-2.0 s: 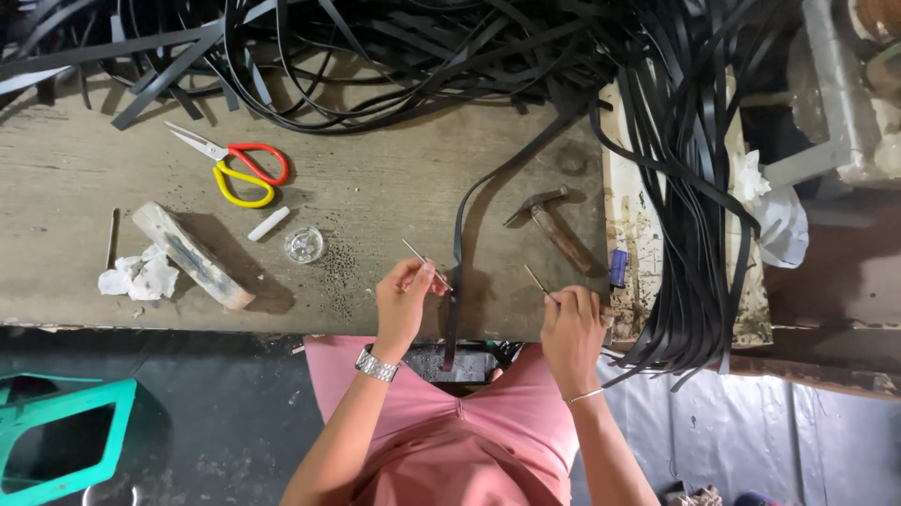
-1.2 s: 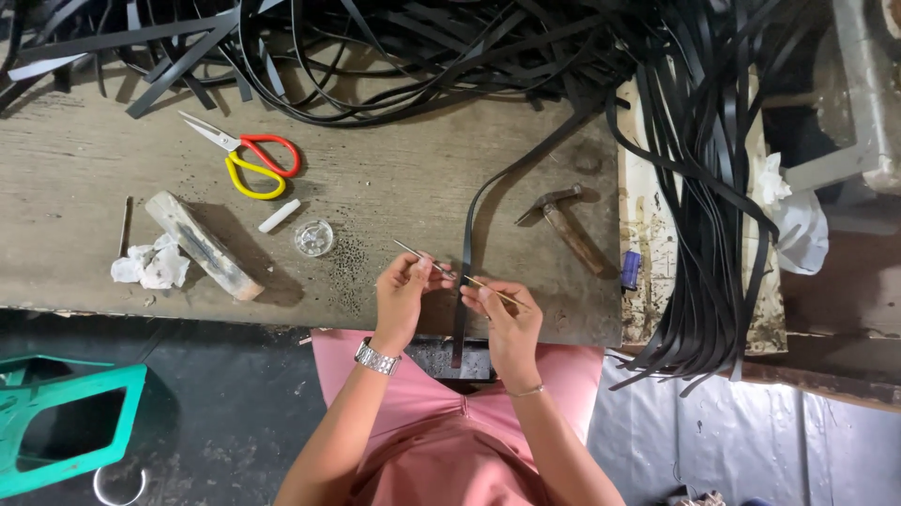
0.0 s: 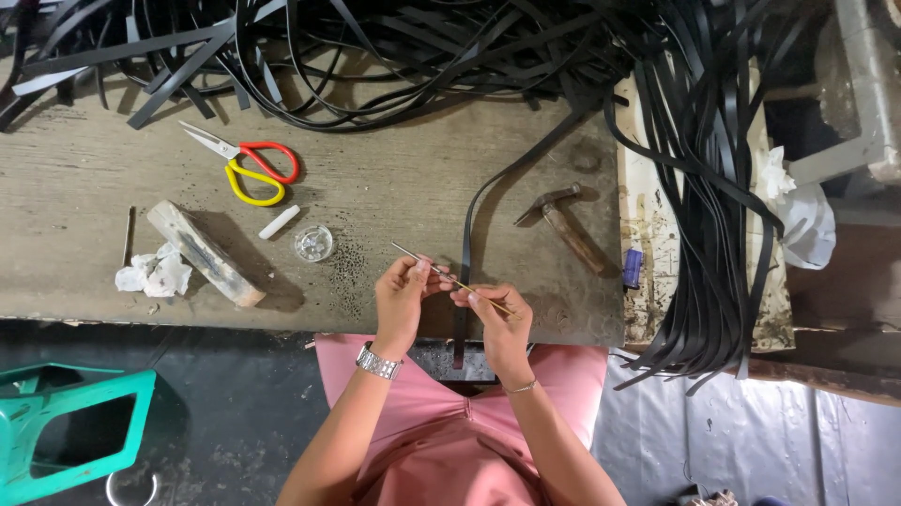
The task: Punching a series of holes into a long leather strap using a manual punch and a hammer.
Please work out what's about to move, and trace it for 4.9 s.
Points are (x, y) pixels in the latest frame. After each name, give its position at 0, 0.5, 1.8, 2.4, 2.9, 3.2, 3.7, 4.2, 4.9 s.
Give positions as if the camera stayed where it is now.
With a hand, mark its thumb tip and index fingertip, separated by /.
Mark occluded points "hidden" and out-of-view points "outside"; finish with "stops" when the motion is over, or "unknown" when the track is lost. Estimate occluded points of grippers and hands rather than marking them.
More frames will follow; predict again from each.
thin steel hole punch: (421, 261) (423, 262) (418, 311) (509, 345) (523, 352) (515, 352) (462, 329) (422, 300) (403, 310)
thin yellowish stick: (483, 297) (482, 296) (540, 270) (539, 280) stops
left hand: (421, 261)/(431, 263) (425, 264)/(433, 266) (418, 307)/(429, 299) (486, 354)/(510, 345) (460, 346)/(473, 328) (467, 351)/(477, 330) (466, 333)/(474, 333) (427, 306)/(436, 310) (425, 304)/(434, 301)
right hand: (474, 298)/(478, 298) (471, 297)/(475, 297) (509, 289)/(521, 262) (506, 387)/(501, 384) (514, 383)/(507, 397) (510, 382)/(497, 396) (495, 364)/(492, 351) (462, 282)/(475, 284) (460, 403)/(447, 372)

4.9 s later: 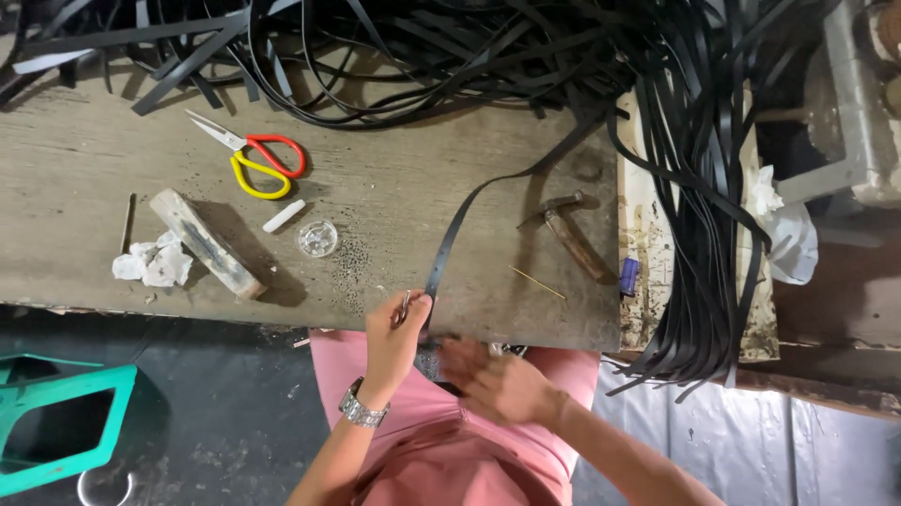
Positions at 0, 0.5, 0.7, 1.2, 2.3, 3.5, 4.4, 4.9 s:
thin steel hole punch: (404, 306) (420, 319) (436, 328) (436, 304) (453, 321) (456, 324) (457, 321) (459, 316)
thin yellowish stick: (539, 284) (539, 284) (539, 284) (534, 278) (517, 328) (511, 329) (527, 324) (502, 325)
long black leather strap: (489, 183) (494, 179) (491, 182) (500, 192) (505, 204) stops
left hand: (427, 302)/(435, 298) (442, 315)/(447, 317) (459, 323)/(442, 351) (440, 304)/(452, 310) (465, 324)/(469, 310) (470, 317)/(470, 323) (461, 316)/(466, 315) (464, 321)/(463, 305)
right hand: (458, 401)/(445, 369) (461, 397)/(447, 373) (505, 357)/(493, 346) (532, 280)/(536, 280) (518, 331)/(513, 327) (521, 326)/(510, 329) (522, 322)/(519, 320) (502, 332)/(502, 321)

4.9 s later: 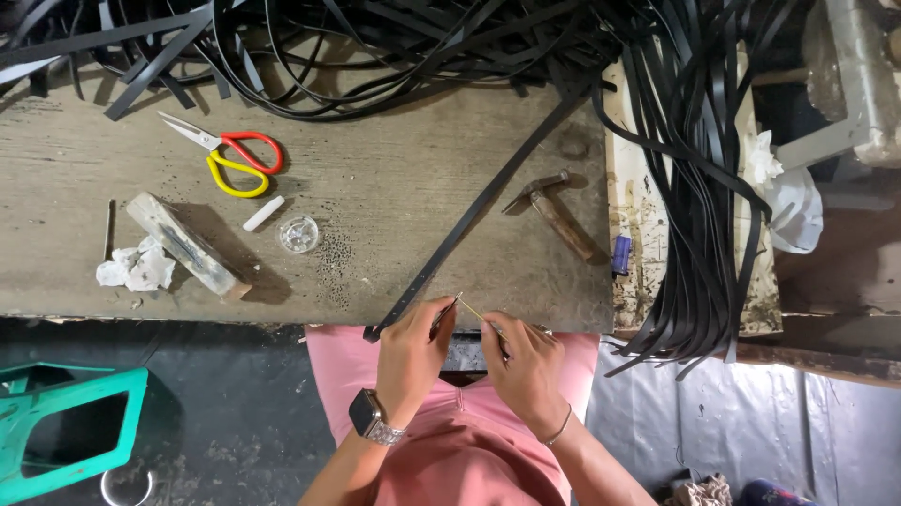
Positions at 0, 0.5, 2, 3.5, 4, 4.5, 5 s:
thin steel hole punch: (445, 312) (444, 309) (445, 305) (353, 295) (369, 285) (353, 221) (342, 228)
thin yellowish stick: (486, 320) (489, 325) (540, 274) (537, 281) stops
left hand: (451, 316)/(448, 300) (450, 315)/(444, 294) (452, 306)/(448, 300) (361, 289)/(375, 294) (372, 285)/(387, 292) (310, 266)/(312, 267) (314, 268)/(323, 283)
right hand: (490, 327)/(488, 316) (488, 326)/(487, 317) (542, 274)/(542, 271) (432, 326)/(424, 317) (401, 320)/(397, 309) (343, 229)/(345, 224) (323, 230)/(323, 224)

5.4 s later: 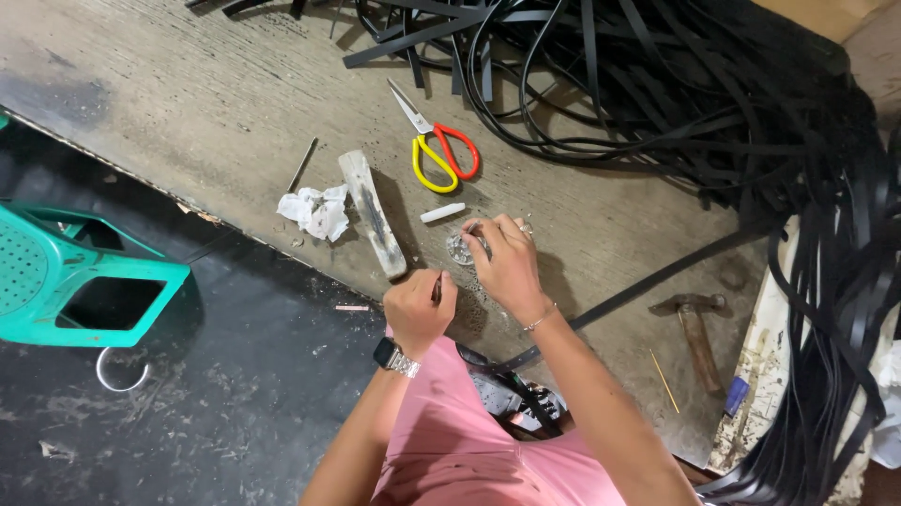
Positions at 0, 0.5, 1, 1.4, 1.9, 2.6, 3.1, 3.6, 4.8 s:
thin steel hole punch: (481, 243) (481, 244) (482, 241) (482, 240) (488, 240) (500, 245) (470, 273) (447, 269) (454, 292)
left hand: (442, 270)/(443, 284) (445, 270)/(444, 282) (446, 271)/(445, 282) (446, 268)/(446, 279) (447, 265)/(446, 280) (448, 265)/(447, 277) (472, 315)/(460, 320) (448, 301)/(436, 314) (524, 373)/(516, 364)
right hand: (463, 235)/(465, 229) (464, 236)/(464, 229) (463, 235)/(466, 230) (465, 234)/(467, 228) (470, 234)/(472, 228) (485, 238)/(483, 233) (473, 303)/(471, 281) (451, 280)/(444, 271) (565, 354)/(546, 342)

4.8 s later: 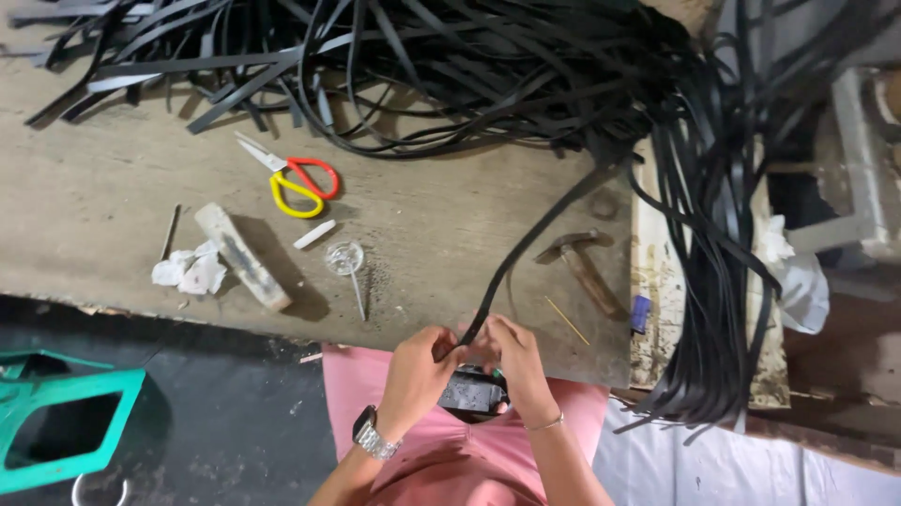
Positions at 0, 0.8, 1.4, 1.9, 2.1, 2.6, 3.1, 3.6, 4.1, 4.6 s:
long black leather strap: (521, 246) (620, 262) (667, 259) outside hidden hidden hidden hidden hidden hidden
long black leather strap: hidden hidden hidden hidden hidden hidden hidden (722, 328) (618, 258) (491, 203)
left hand: (461, 354)/(453, 349) (581, 273)/(627, 235) (524, 53)/(526, 58) outside (529, 189)/(559, 164) (603, 378)/(615, 381) (598, 374)/(611, 376) (609, 377)/(625, 371) (555, 375)/(562, 376) (476, 373)/(478, 384)
right hand: (494, 324)/(476, 320) (607, 277)/(588, 259) (771, 438)/(741, 425) (885, 85)/outside (765, 292)/(765, 289) (707, 416)/(731, 412) (710, 396)/(722, 386) (711, 375)/(725, 371) (610, 294)/(589, 275) (491, 241)/(505, 208)

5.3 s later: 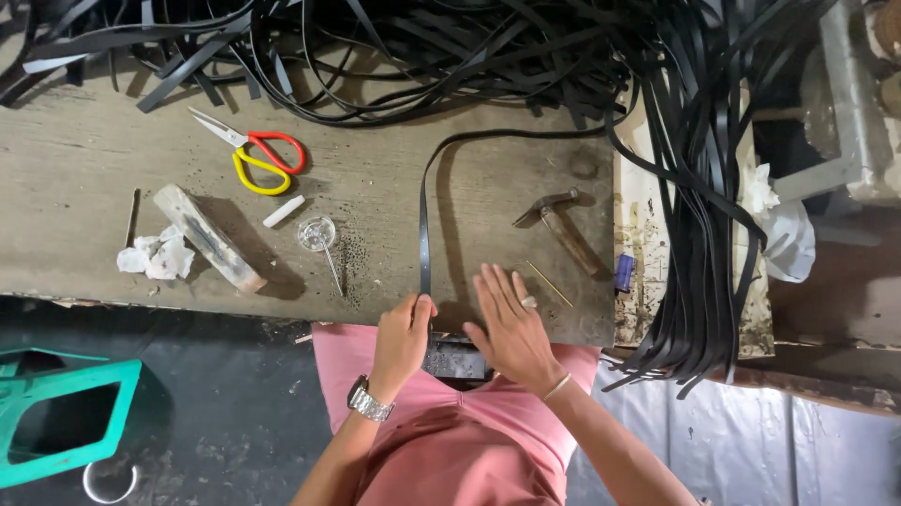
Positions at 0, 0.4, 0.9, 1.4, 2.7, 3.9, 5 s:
thin steel hole punch: (334, 271) (334, 271) (334, 271) hidden (453, 267) (466, 281) (471, 283)
long black leather strap: (435, 153) (472, 150) (479, 143) (480, 139) (488, 132) stops
left hand: (426, 300)/(433, 322) (463, 327)/(458, 351) (316, 273)/(344, 265) (332, 252)/(339, 251) (453, 261)/(454, 257) (467, 275)/(474, 280) (471, 281)/(474, 287)
right hand: (465, 320)/(476, 275) (464, 297)/(462, 267) (454, 298)/(464, 262) (456, 300)/(462, 260) (456, 303)/(465, 255) (553, 249)/(572, 225) (550, 264)/(568, 246)

